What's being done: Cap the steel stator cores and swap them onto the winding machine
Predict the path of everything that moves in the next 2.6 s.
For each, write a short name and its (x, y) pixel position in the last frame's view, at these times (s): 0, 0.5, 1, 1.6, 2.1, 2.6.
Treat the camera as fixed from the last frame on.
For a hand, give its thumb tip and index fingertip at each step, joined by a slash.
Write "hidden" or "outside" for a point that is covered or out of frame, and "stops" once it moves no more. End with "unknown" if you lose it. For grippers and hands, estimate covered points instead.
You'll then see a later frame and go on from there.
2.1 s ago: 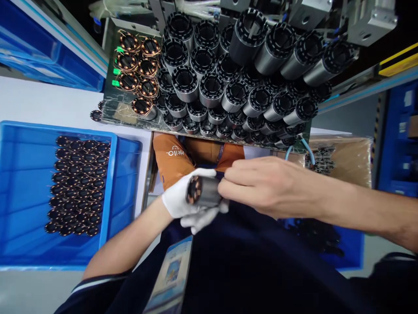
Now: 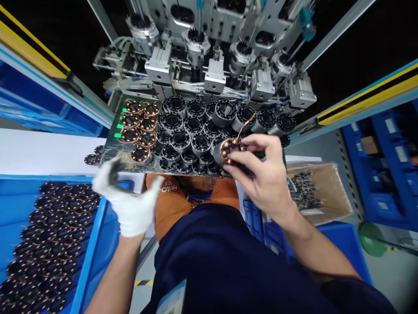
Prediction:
copper-wound steel stator: (228, 153) (232, 133) stops
copper-wound steel stator: (141, 155) (136, 158) (149, 179) (176, 227) (118, 223) (171, 223)
left hand: (164, 182)/(120, 162) (154, 160)/(133, 159) unknown
right hand: (226, 167)/(227, 161) (233, 162)/(238, 145) (207, 213)/(191, 207) (225, 230)/(223, 231) (227, 234)/(235, 248) (202, 248)/(199, 249)

